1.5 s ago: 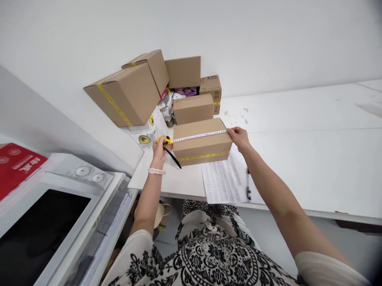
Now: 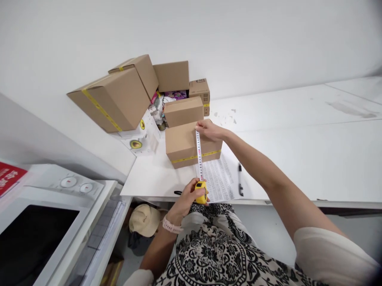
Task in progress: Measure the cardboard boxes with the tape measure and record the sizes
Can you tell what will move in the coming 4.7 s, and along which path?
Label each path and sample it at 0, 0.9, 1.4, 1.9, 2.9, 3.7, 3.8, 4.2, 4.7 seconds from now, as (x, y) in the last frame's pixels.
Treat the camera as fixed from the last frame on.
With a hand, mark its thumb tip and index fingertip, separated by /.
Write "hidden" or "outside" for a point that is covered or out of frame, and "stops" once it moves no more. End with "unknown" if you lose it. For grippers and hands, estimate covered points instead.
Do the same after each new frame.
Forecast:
yellow tape measure: (201, 191) (216, 180) (219, 182) (204, 175) (161, 171) (238, 218) (248, 218) (262, 220) (261, 223)
oblong cardboard box with yellow tape: (193, 145) (193, 145) (193, 145) (193, 145) (197, 162) stops
left hand: (206, 188)/(205, 181) (217, 166)/(213, 164) (220, 168)/(215, 165) (205, 167)/(204, 167) (157, 165)/(157, 160) (249, 213)/(238, 200) (261, 211)/(247, 198) (278, 218)/(261, 204) (278, 222)/(261, 207)
right hand: (195, 126)/(200, 128) (192, 123)/(196, 124) (192, 121)/(196, 124) (196, 105)/(197, 110) (226, 145)/(226, 136) (205, 135)/(201, 136) (204, 136)/(201, 137) (202, 137)/(202, 138) (201, 137)/(201, 138)

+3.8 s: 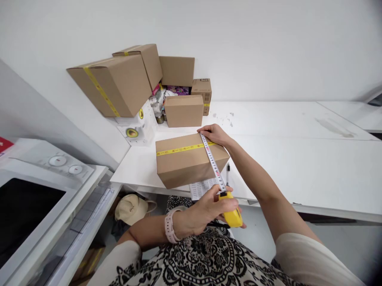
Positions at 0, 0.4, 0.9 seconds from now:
yellow tape measure: (230, 210) (242, 212) (241, 215)
left hand: (242, 200)/(232, 192) (256, 208)/(243, 198) (255, 212)/(243, 201)

